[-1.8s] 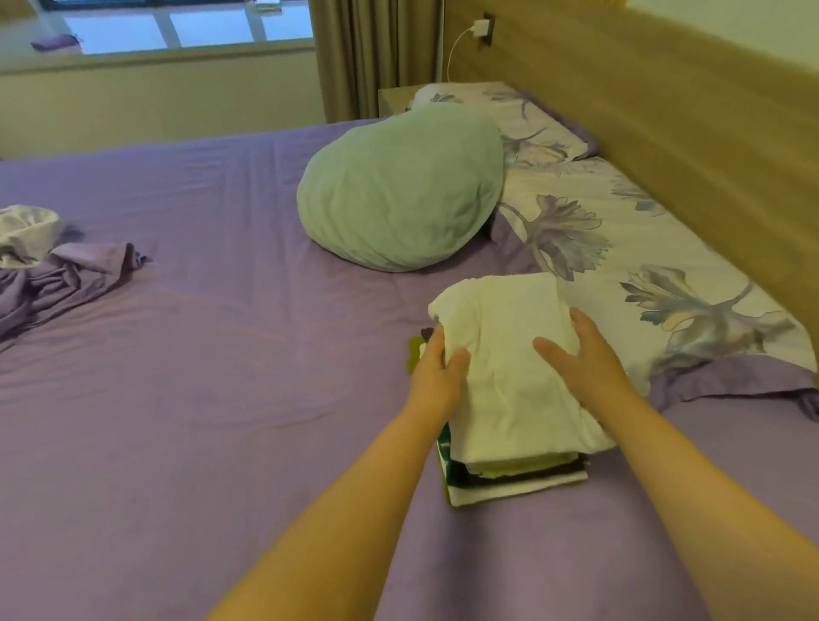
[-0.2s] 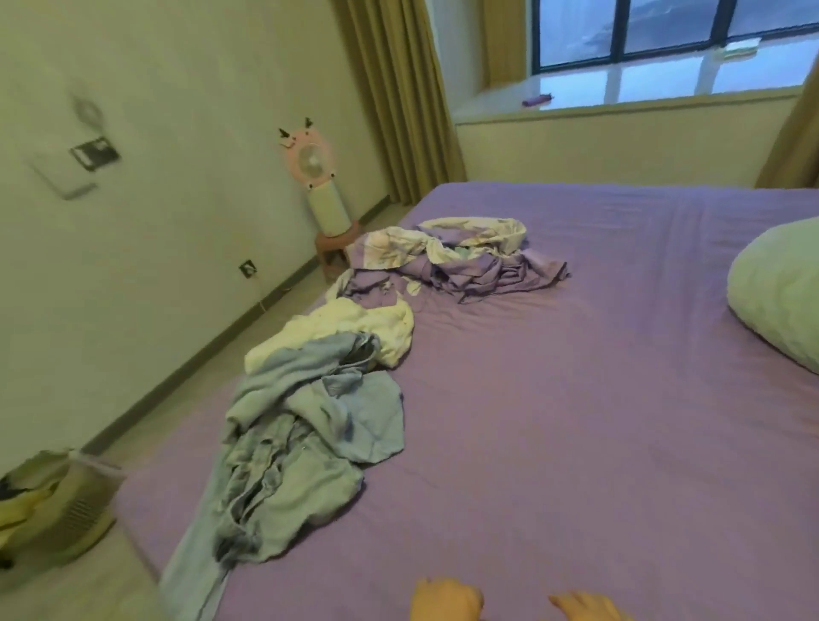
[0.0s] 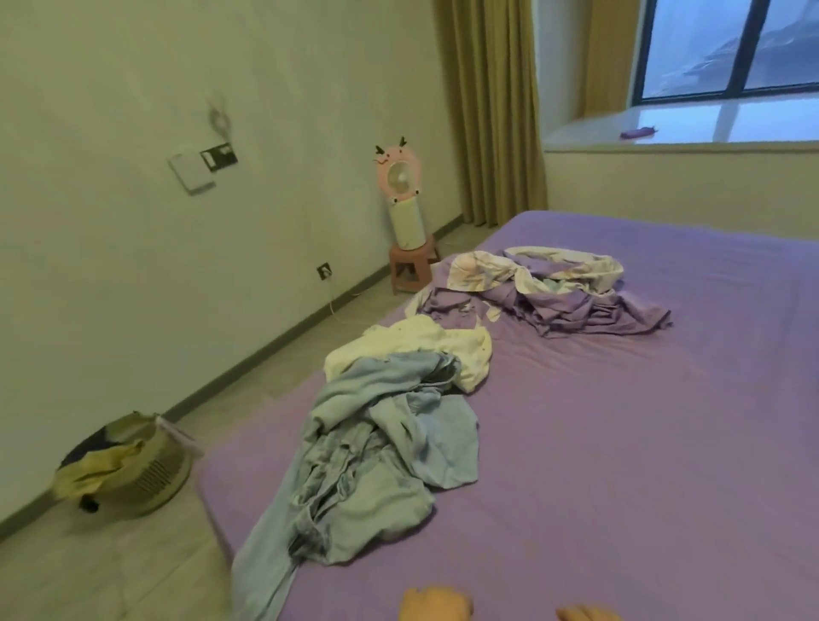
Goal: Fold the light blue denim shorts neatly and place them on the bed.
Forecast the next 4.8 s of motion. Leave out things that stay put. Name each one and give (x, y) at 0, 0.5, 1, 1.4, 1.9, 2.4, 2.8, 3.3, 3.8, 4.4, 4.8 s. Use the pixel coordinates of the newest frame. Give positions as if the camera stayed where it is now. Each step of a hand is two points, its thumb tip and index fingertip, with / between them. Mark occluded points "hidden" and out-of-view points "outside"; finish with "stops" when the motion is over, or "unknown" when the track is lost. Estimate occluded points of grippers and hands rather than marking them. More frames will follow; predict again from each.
light blue ripped jeans: (352, 487) (352, 487) (352, 487) (370, 414) (343, 426) (280, 460) (242, 479) outside outside outside (516, 606)

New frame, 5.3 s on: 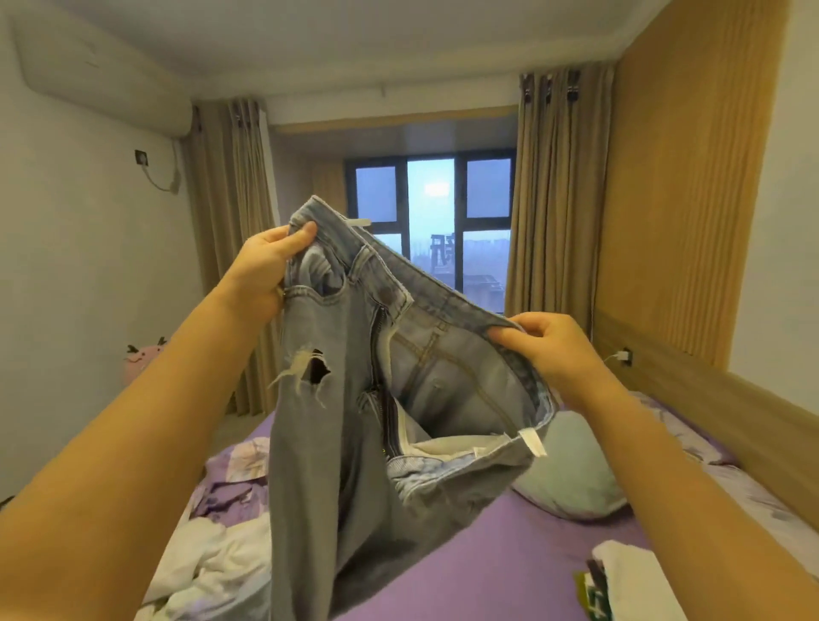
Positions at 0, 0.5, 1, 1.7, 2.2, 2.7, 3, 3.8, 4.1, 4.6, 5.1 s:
light blue ripped jeans: (377, 435) (426, 579) outside outside outside outside outside outside stops
left hand: (317, 227)/(328, 236) (336, 400)/(336, 415) outside outside outside outside outside outside outside outside outside
right hand: (488, 329)/(486, 338) (506, 451)/(511, 462) outside outside outside outside outside outside outside outside outside

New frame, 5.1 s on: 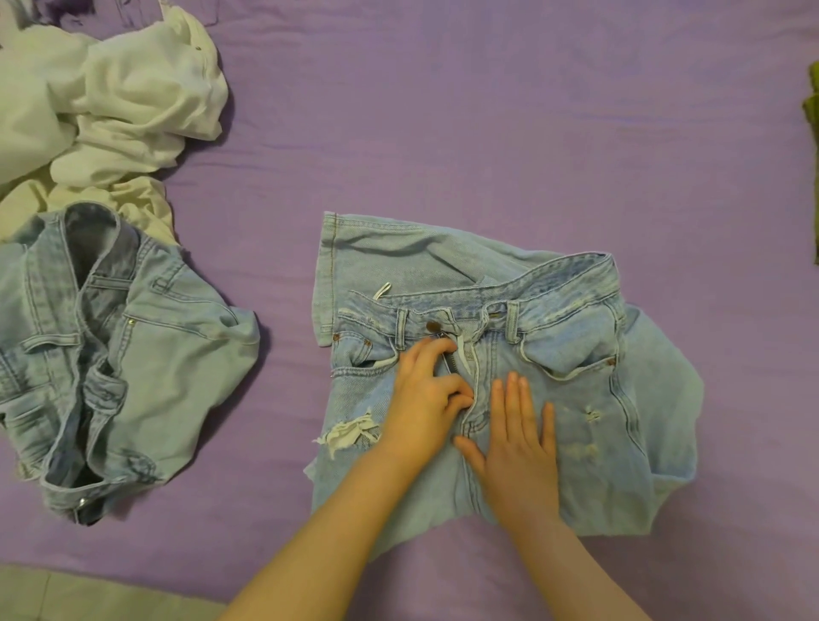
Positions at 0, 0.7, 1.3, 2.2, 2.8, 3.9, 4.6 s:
light blue ripped jeans: (486, 403) (485, 407) (481, 401) (482, 401) (492, 421) (486, 428) (480, 411)
left hand: (469, 391)/(467, 394) (460, 315)/(460, 316) (451, 319)/(435, 283) (479, 308)/(448, 329) (505, 350)/(492, 336) (496, 338)/(477, 345) (464, 344)/(451, 304)
right hand: (460, 428)/(502, 387) (465, 430)/(504, 392) (468, 422)/(490, 394) (484, 318)/(472, 313) (496, 331)/(481, 319) (495, 347)/(495, 322) (515, 308)/(513, 277)

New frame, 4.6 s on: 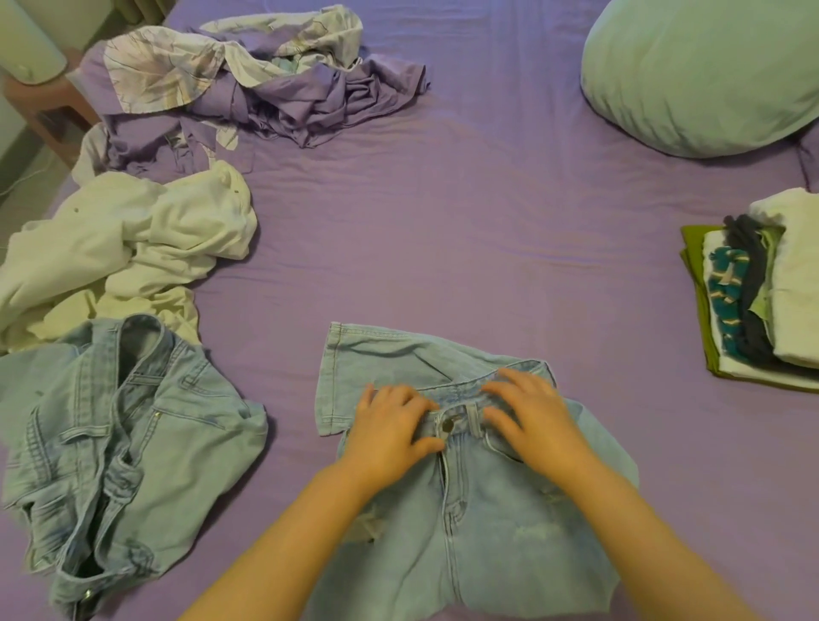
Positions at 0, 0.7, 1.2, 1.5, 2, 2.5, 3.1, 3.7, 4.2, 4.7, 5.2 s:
light blue ripped jeans: (458, 493) (453, 490) (563, 503) hidden hidden hidden hidden hidden hidden hidden hidden
left hand: (444, 435)/(434, 401) (371, 404)/(366, 397) (344, 293)/(328, 252) unknown
right hand: (483, 406)/(481, 381) (531, 397)/(538, 390) outside/(778, 276) unknown

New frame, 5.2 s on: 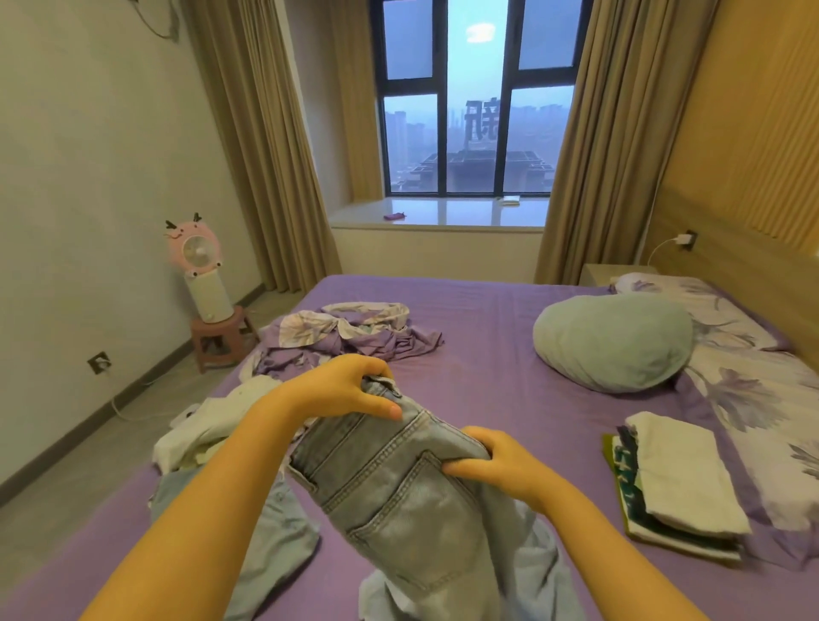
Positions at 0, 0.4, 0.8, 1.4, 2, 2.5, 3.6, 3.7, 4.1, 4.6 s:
light blue ripped jeans: (435, 519) (456, 523) (418, 503) (434, 473) (456, 466) (657, 441) outside outside outside outside
left hand: (403, 410)/(401, 394) (438, 452)/(420, 429) (399, 414)/(402, 398) (364, 404)/(345, 391) (405, 368)/(362, 371) (636, 291)/(526, 295) (428, 571)/(388, 578) (403, 578)/(366, 585) (361, 550)/(325, 566) (373, 564)/(382, 538)
right hand: (443, 463)/(440, 452) (420, 430)/(429, 428) (475, 490)/(477, 483) (508, 426)/(498, 426) (532, 403)/(550, 409) outside (515, 588)/(527, 582) (490, 583)/(502, 578) (436, 564)/(448, 562) (446, 565)/(450, 539)

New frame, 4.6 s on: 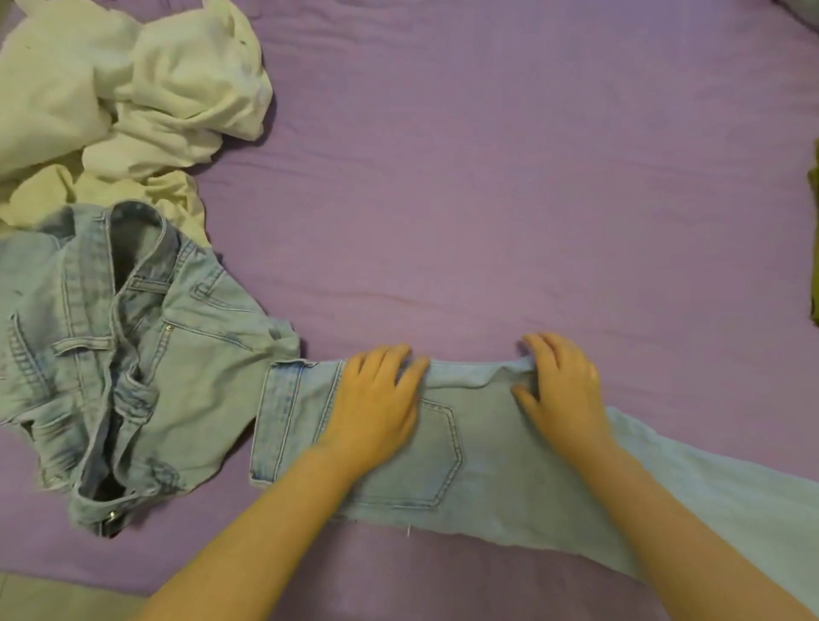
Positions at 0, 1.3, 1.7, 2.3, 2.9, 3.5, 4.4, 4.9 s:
light blue ripped jeans: (512, 461) (543, 464) (543, 464) (583, 481) (586, 476) (493, 441) (522, 453) (518, 455)
left hand: (405, 397)/(417, 359) (770, 600)/(774, 529) outside outside outside/(812, 494) (438, 351)/(434, 336) (606, 384)/(614, 353) (566, 372)/(580, 376)
right hand: (523, 386)/(529, 347) outside outside outside (807, 577)/(789, 518) (667, 510)/(649, 477) (680, 410)/(673, 384) (624, 388)/(610, 368)

